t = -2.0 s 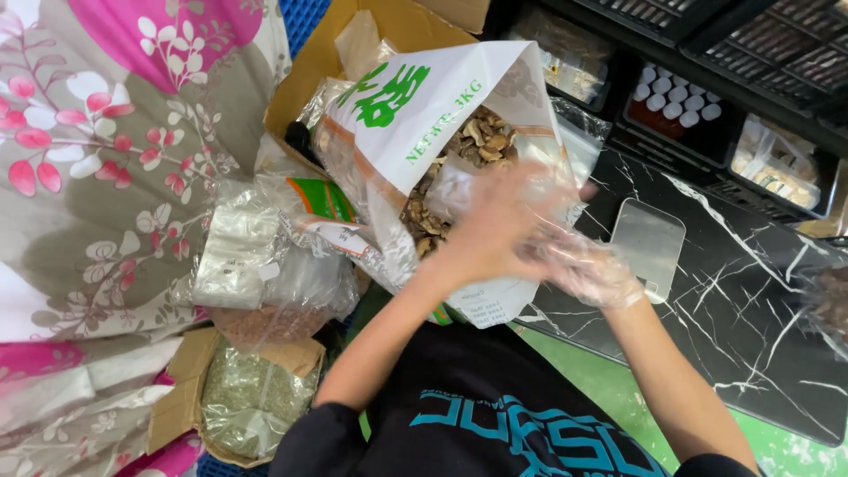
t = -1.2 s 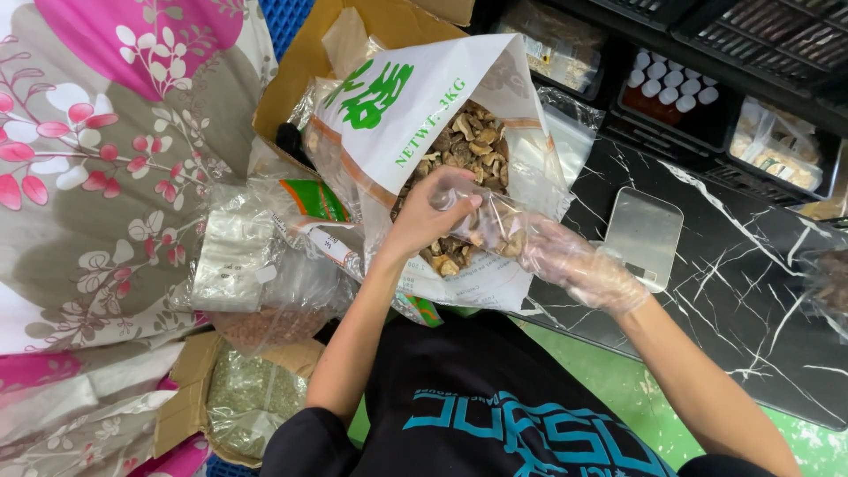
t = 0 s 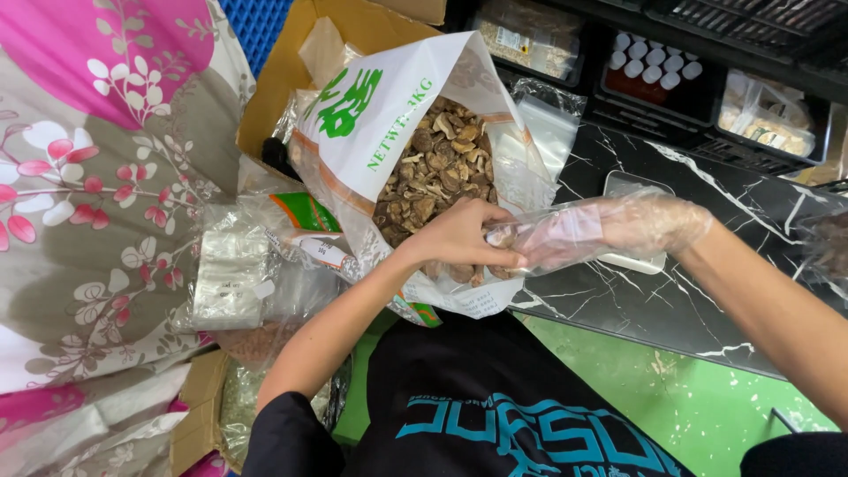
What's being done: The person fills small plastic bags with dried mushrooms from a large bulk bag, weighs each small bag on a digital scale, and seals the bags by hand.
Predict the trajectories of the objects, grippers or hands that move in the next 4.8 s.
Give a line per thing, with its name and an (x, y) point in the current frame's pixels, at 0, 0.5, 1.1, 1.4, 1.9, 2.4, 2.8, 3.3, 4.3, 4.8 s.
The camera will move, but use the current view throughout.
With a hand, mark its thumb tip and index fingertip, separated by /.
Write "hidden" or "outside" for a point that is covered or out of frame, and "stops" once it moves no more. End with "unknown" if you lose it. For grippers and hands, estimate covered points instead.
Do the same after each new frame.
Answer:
small clear zip bag of mushrooms: (537, 238) (527, 227) (502, 215) (457, 216) (424, 219) (421, 232) (429, 236) (434, 234) (473, 230) (470, 232)
left hand: (525, 269)/(522, 237) (513, 253)/(512, 239) (510, 258)/(507, 163) (499, 218)/(437, 169) (464, 246)/(387, 169) (523, 248)/(470, 173) (524, 245)/(502, 180) (518, 235)/(507, 173) (442, 230)/(424, 202) (474, 248)/(423, 201)
right hand: (538, 216)/(506, 248) (523, 219)/(492, 228) (482, 217)/(462, 213) (456, 210)/(439, 215) (447, 130)/(451, 130) (482, 206)/(483, 197) (493, 236)/(496, 245) (483, 241)/(477, 236) (522, 260)/(485, 229) (524, 284)/(493, 245)

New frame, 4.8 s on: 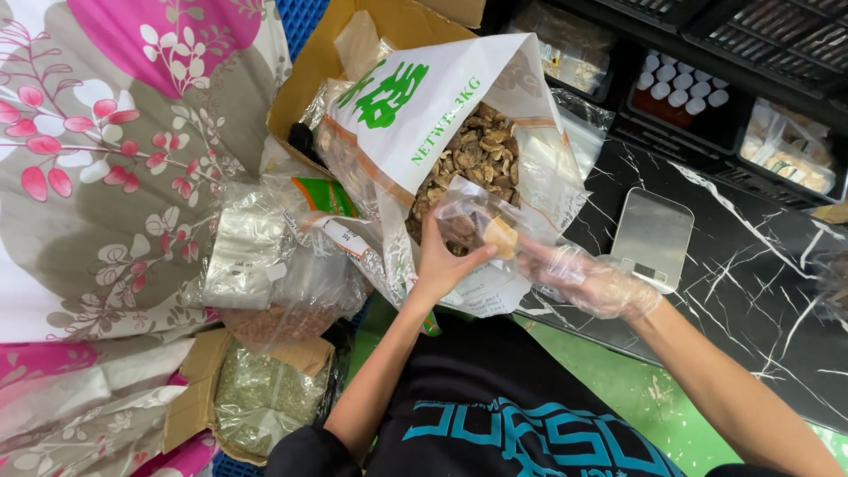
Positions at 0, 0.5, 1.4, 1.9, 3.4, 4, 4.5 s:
small clear zip bag of mushrooms: (493, 232) (490, 232) (435, 199) (460, 242) (508, 281) (514, 288) (516, 279)
left hand: (495, 248)/(447, 198) (497, 256)/(457, 199) (467, 223)/(422, 168) (407, 197)/(462, 148) (514, 323)/(495, 240) (523, 315)/(513, 259) (518, 297)/(510, 250)
right hand: (543, 288)/(514, 247) (556, 256)/(513, 259) (495, 124)/(488, 127) (487, 153)/(482, 136) (509, 265)/(485, 259) (516, 261)/(506, 260) (533, 265)/(520, 253)

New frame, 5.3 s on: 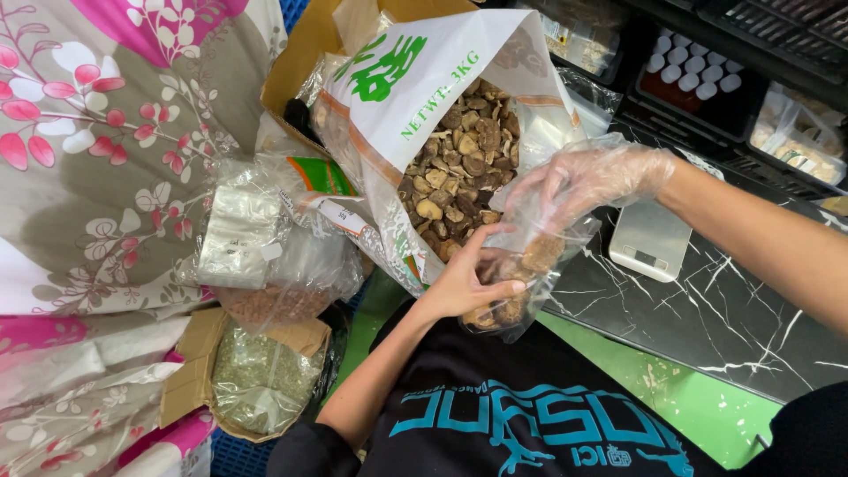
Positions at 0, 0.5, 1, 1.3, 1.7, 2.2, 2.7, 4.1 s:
small clear zip bag of mushrooms: (525, 262) (519, 270) (519, 272) (515, 276) (509, 269) (573, 246) (733, 202) (708, 211)
left hand: (521, 291)/(515, 230) (519, 296)/(516, 238) (515, 274)/(521, 236) (506, 237)/(523, 241) (511, 228)/(523, 229) (597, 270)/(590, 192) (736, 235)/(733, 176) (606, 250)/(605, 218)
right hand: (538, 244)/(549, 233) (533, 254)/(539, 254) (531, 251)/(509, 245) (522, 261)/(489, 249) (531, 277)/(525, 272) (620, 209)/(595, 212) outside (461, 191)/(451, 175)

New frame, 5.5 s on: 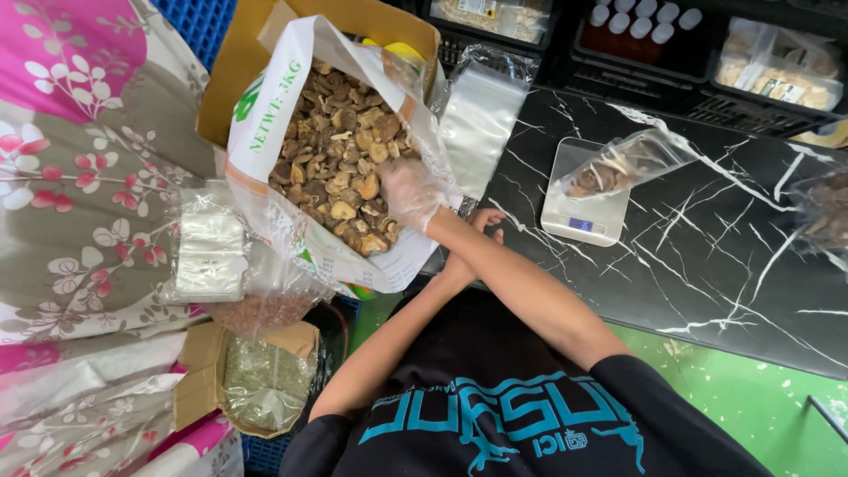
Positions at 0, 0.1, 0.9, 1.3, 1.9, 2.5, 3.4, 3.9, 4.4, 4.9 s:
small clear zip bag of mushrooms: (617, 164) (617, 164) (617, 164) (617, 164) (617, 164) (617, 164) (617, 164) (617, 164) (620, 181) (668, 152)
left hand: (504, 234)/(504, 217) (499, 236)/(499, 219) (522, 245)/(528, 234) (533, 239)/(538, 226) (538, 242)/(538, 236) (545, 252)/(552, 247) (537, 248)/(546, 246) (537, 233)/(545, 225) (626, 214)/(619, 163) (671, 211)/(659, 146)
right hand: (391, 187)/(388, 184) (385, 177)/(385, 174) (363, 178)/(364, 176) (376, 164)/(364, 156) (533, 134)/(519, 118) (725, 115)/(709, 106) (790, 146)/(783, 137) (728, 146)/(723, 141) (610, 187)/(638, 150) (708, 158)/(691, 147)

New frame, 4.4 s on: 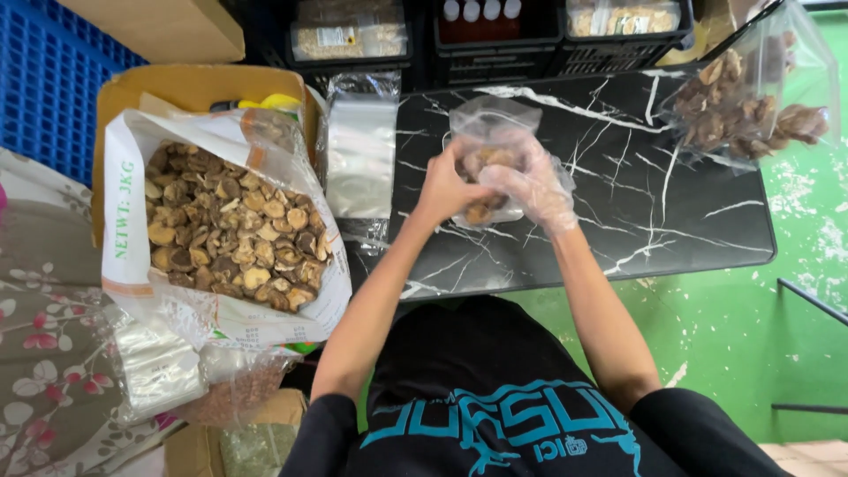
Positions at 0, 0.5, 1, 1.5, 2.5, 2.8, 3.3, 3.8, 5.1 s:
small clear zip bag of mushrooms: (490, 159) (506, 124) (509, 118) (454, 114) (497, 143) (497, 143) (497, 143) (491, 145) (503, 146)
left hand: (502, 188)/(482, 144) (527, 176)/(495, 121) (529, 149)/(487, 103) (491, 136)/(436, 99) (483, 171)/(423, 133) (477, 170)/(423, 136) (477, 178)/(441, 147) (514, 169)/(478, 125) (486, 181)/(449, 143)
right hand: (469, 172)/(487, 129) (513, 125)/(503, 118) (521, 143)/(531, 86) (536, 187)/(529, 154) (577, 164)/(580, 150) (567, 162)/(569, 149) (581, 110)/(567, 96) (471, 141)/(529, 136) (320, 213)/(316, 204)

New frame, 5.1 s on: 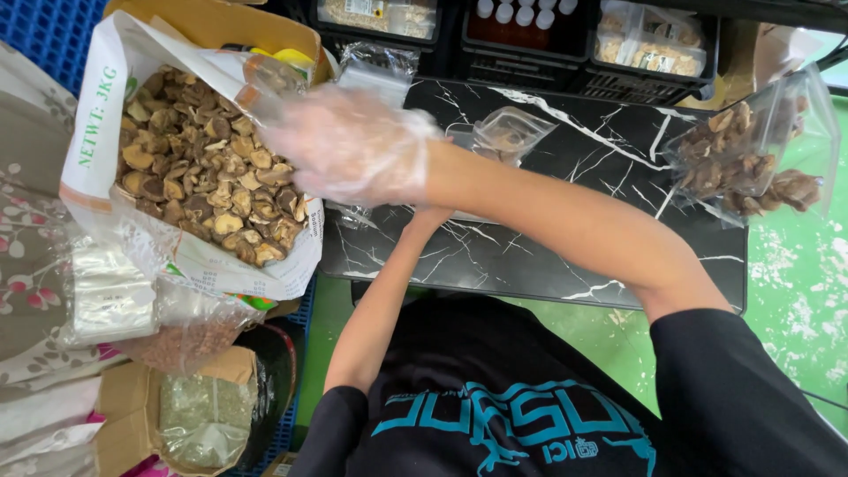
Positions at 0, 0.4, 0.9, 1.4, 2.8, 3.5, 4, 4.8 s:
left hand: (482, 178)/(453, 133) (437, 173)/(421, 148) (431, 150)/(423, 134) (447, 152)/(442, 134) (354, 255)/(354, 236) (261, 278)/(261, 257) (267, 277)/(269, 256) (293, 280)/(297, 264)
right hand: (304, 166)/(303, 157) (422, 149)/(396, 136) (587, 138)/(607, 107) (556, 168)/(569, 109) (275, 151)/(274, 146) (205, 137)/(215, 135) (211, 156)/(223, 139) (166, 135)/(172, 123)

